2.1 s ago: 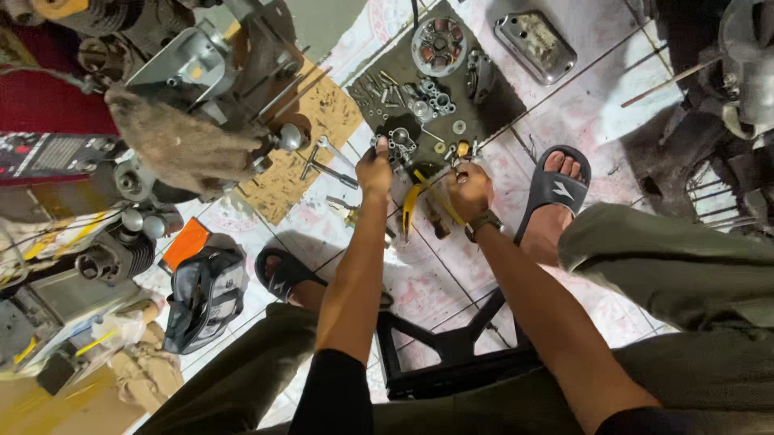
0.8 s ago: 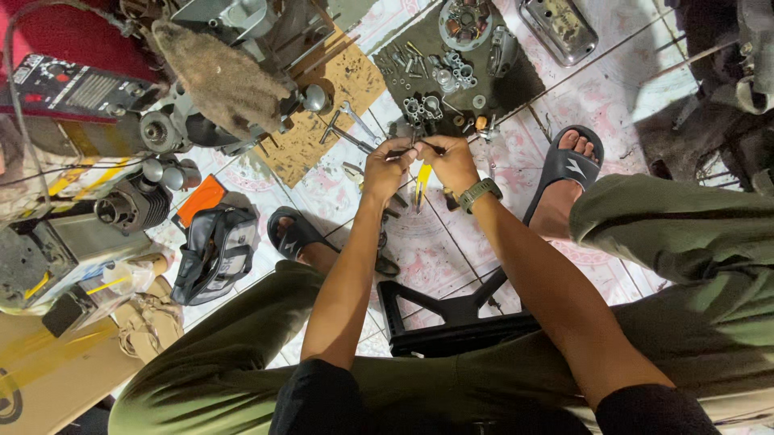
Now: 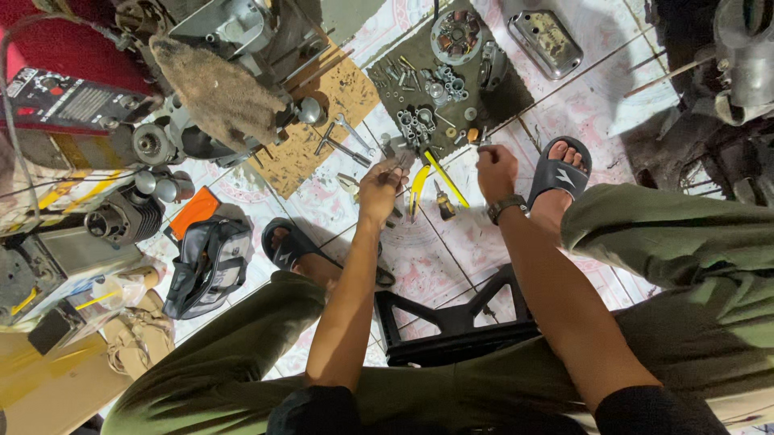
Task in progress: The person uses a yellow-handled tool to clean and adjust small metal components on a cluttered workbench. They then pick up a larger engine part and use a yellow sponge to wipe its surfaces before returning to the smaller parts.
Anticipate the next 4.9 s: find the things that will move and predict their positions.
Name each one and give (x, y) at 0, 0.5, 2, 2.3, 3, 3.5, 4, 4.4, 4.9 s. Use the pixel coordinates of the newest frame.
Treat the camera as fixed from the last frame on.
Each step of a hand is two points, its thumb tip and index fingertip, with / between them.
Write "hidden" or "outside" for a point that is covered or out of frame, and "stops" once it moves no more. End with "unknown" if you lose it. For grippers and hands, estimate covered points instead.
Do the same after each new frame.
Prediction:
yellow-handled wire brush: (445, 176) (445, 176) (445, 176) (438, 170) (431, 136) (405, 232) (344, 243) (340, 242) (355, 238)
small metal shaft component: (389, 174) (391, 174) (335, 189) (354, 193) (349, 227) (314, 267) (273, 287) (244, 293) (270, 286)
left hand: (399, 171)/(399, 164) (400, 173)/(399, 170) (337, 200)/(336, 187) (356, 201)/(352, 186) (349, 243)/(341, 220) (314, 280)/(300, 270) (270, 299)/(267, 304) (242, 310)/(247, 314) (263, 305)/(265, 309)
right hand: (482, 156)/(475, 152) (464, 168)/(461, 164) (473, 165)/(468, 161) (452, 183)/(446, 176) (448, 156)/(439, 139) (400, 258)/(400, 225) (354, 255)/(361, 245) (347, 257)/(353, 249) (359, 250)/(364, 241)

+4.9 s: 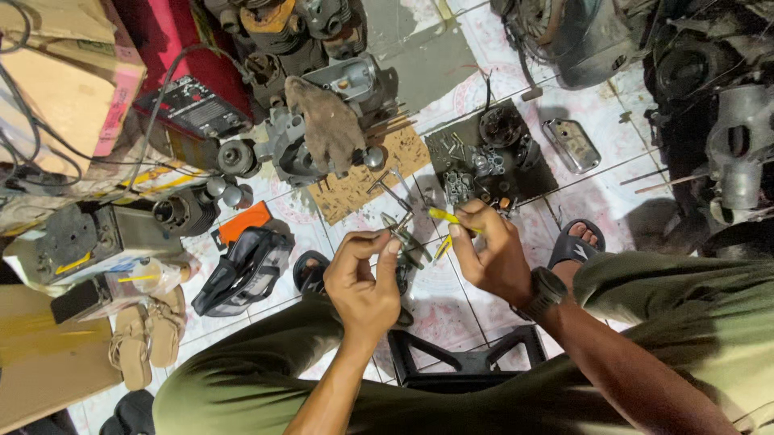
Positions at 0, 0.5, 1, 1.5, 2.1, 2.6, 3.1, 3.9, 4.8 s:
yellow-handled wire brush: (449, 217) (437, 221) (438, 234) (446, 231) (448, 228) (458, 208) (454, 201) (469, 212) (465, 216)
small metal shaft component: (399, 226) (399, 226) (400, 229) (400, 227) (403, 229) (405, 231) (406, 229) (436, 240) (405, 227)
left hand: (391, 239)/(389, 243) (396, 243)/(394, 246) (394, 242)/(391, 242) (396, 241)/(395, 240) (399, 244)/(397, 244) (403, 243)/(398, 247) (402, 244)/(397, 247) (436, 255)/(424, 242) (408, 241)/(400, 218)
right hand: (452, 225)/(458, 218) (445, 229)/(452, 220) (446, 233)/(453, 228) (452, 232)/(459, 228) (455, 230)/(464, 228) (462, 222)/(472, 220) (467, 221)/(474, 226) (452, 223)/(447, 219) (469, 228)/(472, 212)

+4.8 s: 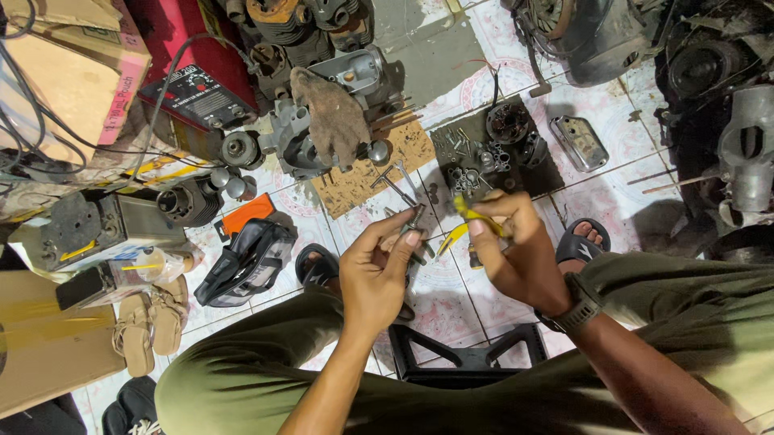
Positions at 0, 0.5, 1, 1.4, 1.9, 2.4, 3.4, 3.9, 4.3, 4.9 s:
yellow-handled wire brush: (473, 214) (448, 222) (443, 230) (453, 217) (448, 218) (444, 225) (463, 229) (449, 211) (453, 223) (449, 221)
left hand: (413, 238)/(406, 215) (427, 239)/(411, 241) (421, 235)/(409, 240) (419, 237)/(411, 246) (417, 236)/(413, 245) (418, 238)/(415, 249) (405, 234)/(407, 245) (420, 239)/(408, 246) (420, 238)/(413, 247) (413, 236)/(406, 251)
right hand: (476, 226)/(480, 211) (458, 233)/(463, 229) (456, 234)/(462, 230) (458, 226)/(466, 227) (462, 228)/(470, 229) (462, 230)/(467, 234) (472, 233)/(476, 230) (463, 227)/(470, 229) (467, 230)/(474, 231) (455, 232)/(463, 233)

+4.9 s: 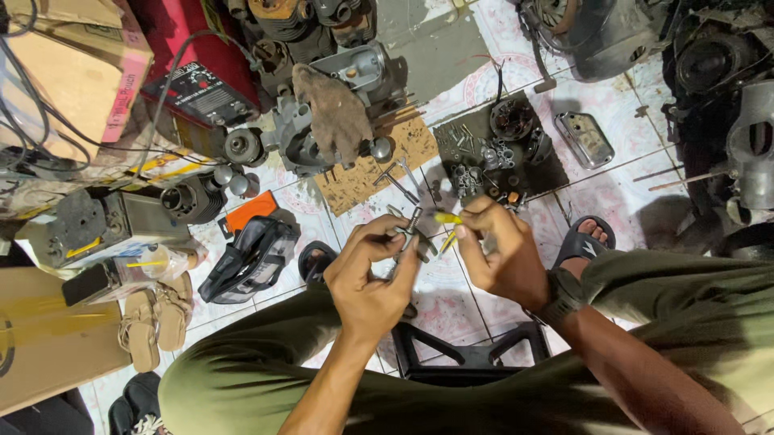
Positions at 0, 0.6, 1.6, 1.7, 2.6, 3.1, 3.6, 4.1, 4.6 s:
yellow-handled wire brush: (450, 219) (454, 226) (474, 220) (489, 219) (486, 220) (482, 216) (448, 224) (437, 224) (434, 222)
small metal shaft component: (410, 230) (412, 229) (417, 238) (421, 238) (441, 242) (417, 236) (420, 228) (414, 229) (416, 224)
left hand: (414, 235)/(406, 249) (417, 236)/(409, 248) (418, 239)/(410, 227) (419, 241)/(410, 226) (449, 259)/(430, 234) (413, 245)/(422, 218) (419, 244)/(416, 214) (415, 236)/(417, 216) (415, 235)/(420, 215)
right hand: (456, 230)/(465, 230) (459, 231)/(466, 227) (470, 240)/(476, 220) (457, 248)/(468, 217) (463, 232)/(462, 221) (478, 227)/(460, 225) (455, 234)/(462, 229) (450, 227)/(460, 238) (452, 229)/(465, 243)

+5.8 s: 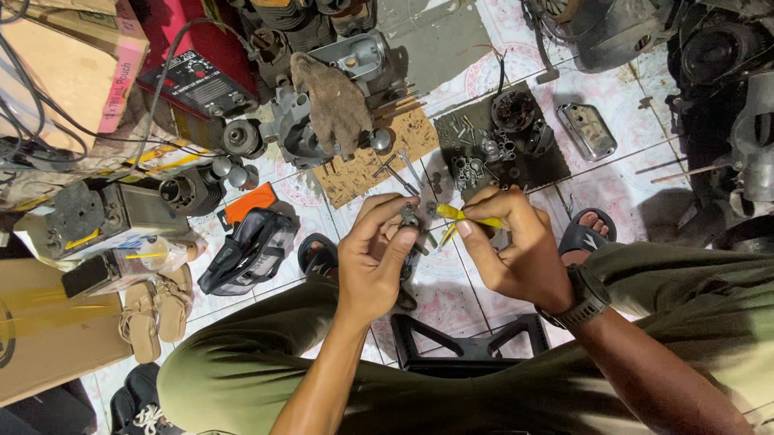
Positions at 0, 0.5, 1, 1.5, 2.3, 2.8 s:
yellow-handled wire brush: (456, 214) (440, 215) (436, 219) (450, 215) (450, 197) (449, 209)
small metal shaft component: (410, 219) (421, 222) (418, 221) (425, 218) (428, 225) (419, 222)
left hand: (411, 225)/(412, 197) (428, 235)/(413, 211) (422, 231)/(413, 210) (418, 229)/(415, 212) (419, 230)/(420, 215) (411, 226)/(412, 211)
right hand: (461, 219)/(468, 211) (453, 221)/(462, 225) (451, 227)/(459, 233) (461, 223)/(456, 212) (460, 211)/(467, 212) (462, 223)/(469, 228)

